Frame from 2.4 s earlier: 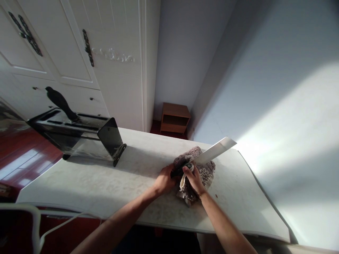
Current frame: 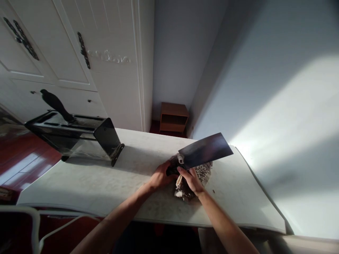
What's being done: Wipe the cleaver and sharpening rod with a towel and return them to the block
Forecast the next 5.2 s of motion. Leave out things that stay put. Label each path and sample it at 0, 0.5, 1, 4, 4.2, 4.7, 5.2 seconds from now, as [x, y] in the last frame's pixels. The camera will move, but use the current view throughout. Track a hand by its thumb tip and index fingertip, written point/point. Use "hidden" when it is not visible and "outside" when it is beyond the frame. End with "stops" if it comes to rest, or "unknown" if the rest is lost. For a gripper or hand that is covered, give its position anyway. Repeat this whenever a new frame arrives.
steel cleaver with black handle: [199, 153] [197, 151] [196, 148] [190, 155] [191, 156] [177, 144] [171, 140]
brown and white patterned towel: [193, 177] [193, 177] [194, 175] [201, 172] [209, 170] [209, 166] [206, 168]
left hand: [177, 175]/[174, 166] [176, 173]/[175, 166] [178, 171]/[177, 166] [176, 176]/[173, 174] [177, 175]/[172, 175] [173, 164]/[168, 167] [170, 162]/[167, 163]
right hand: [178, 167]/[175, 167] [179, 164]/[178, 162] [180, 164]/[181, 162] [213, 153]/[207, 152] [221, 153]/[214, 151] [223, 155]/[214, 150] [205, 155]/[199, 157]

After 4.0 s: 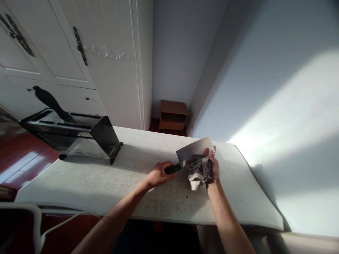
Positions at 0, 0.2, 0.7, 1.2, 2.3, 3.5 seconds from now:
steel cleaver with black handle: [190, 154] [190, 155] [176, 142] [170, 138] [156, 146] [166, 167]
brown and white patterned towel: [200, 170] [208, 168] [208, 164] [205, 167] [202, 169] hidden
left hand: [176, 175]/[172, 172] [176, 174]/[171, 173] [172, 163]/[168, 166] [169, 161]/[166, 162] [159, 175]/[162, 166] [158, 217]/[167, 212]
right hand: [213, 151]/[207, 151] [221, 152]/[214, 149] [223, 154]/[213, 149] [204, 154]/[199, 156] [191, 160]/[191, 157] unknown

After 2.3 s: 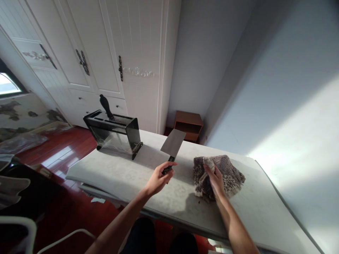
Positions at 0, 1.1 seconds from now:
steel cleaver with black handle: [173, 147] [182, 163]
left hand: [174, 172]/[176, 166] [173, 205]/[180, 204]

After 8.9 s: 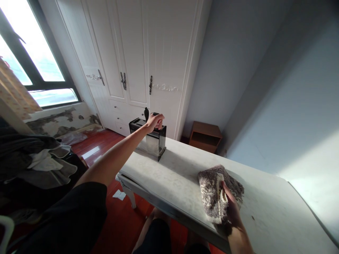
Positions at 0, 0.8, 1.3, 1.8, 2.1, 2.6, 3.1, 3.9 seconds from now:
black-handled sharpening rod: [147, 119] [147, 119] [147, 119] [147, 123] [146, 123] [143, 101] [147, 67] [224, 157]
brown and white patterned towel: [218, 193] [219, 193] [218, 193] [218, 193] [218, 193] [218, 192] [220, 190] [224, 187]
left hand: [164, 118]/[158, 122] [162, 117]/[162, 115] [150, 101]/[148, 97] [152, 120]/[149, 117] [152, 118]/[151, 114] [151, 90]/[148, 89] [158, 45]/[158, 43] [207, 144]/[203, 145]

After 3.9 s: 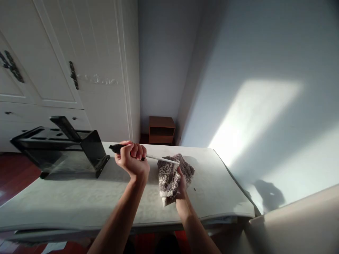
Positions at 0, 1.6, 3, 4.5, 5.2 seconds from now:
black-handled sharpening rod: [149, 157] [180, 157] [176, 158] [172, 161] [166, 160]
brown and white patterned towel: [173, 177] [180, 167] stops
left hand: [136, 145]/[132, 147] [167, 164]/[168, 162] [167, 164]/[164, 164] [162, 164]/[159, 169] [151, 160]/[152, 160]
right hand: [178, 166]/[166, 169] [176, 155]/[177, 152] [174, 155]/[172, 152] [177, 156]/[175, 153] [179, 156]/[177, 154]

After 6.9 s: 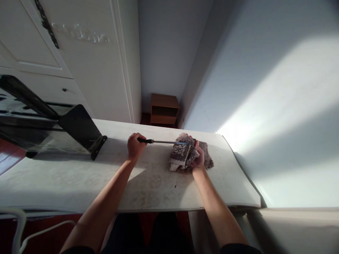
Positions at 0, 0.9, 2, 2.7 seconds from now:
black-handled sharpening rod: [160, 142] [164, 141] [176, 131] [186, 144]
brown and white patterned towel: [188, 152] [190, 152] [180, 155] [180, 156]
left hand: [146, 142]/[145, 140] [147, 142]/[146, 139] [165, 146]/[162, 147] [165, 149]/[164, 147]
right hand: [197, 140]/[190, 140] [196, 141]/[191, 142] [183, 142]/[176, 139] [174, 148]/[175, 141]

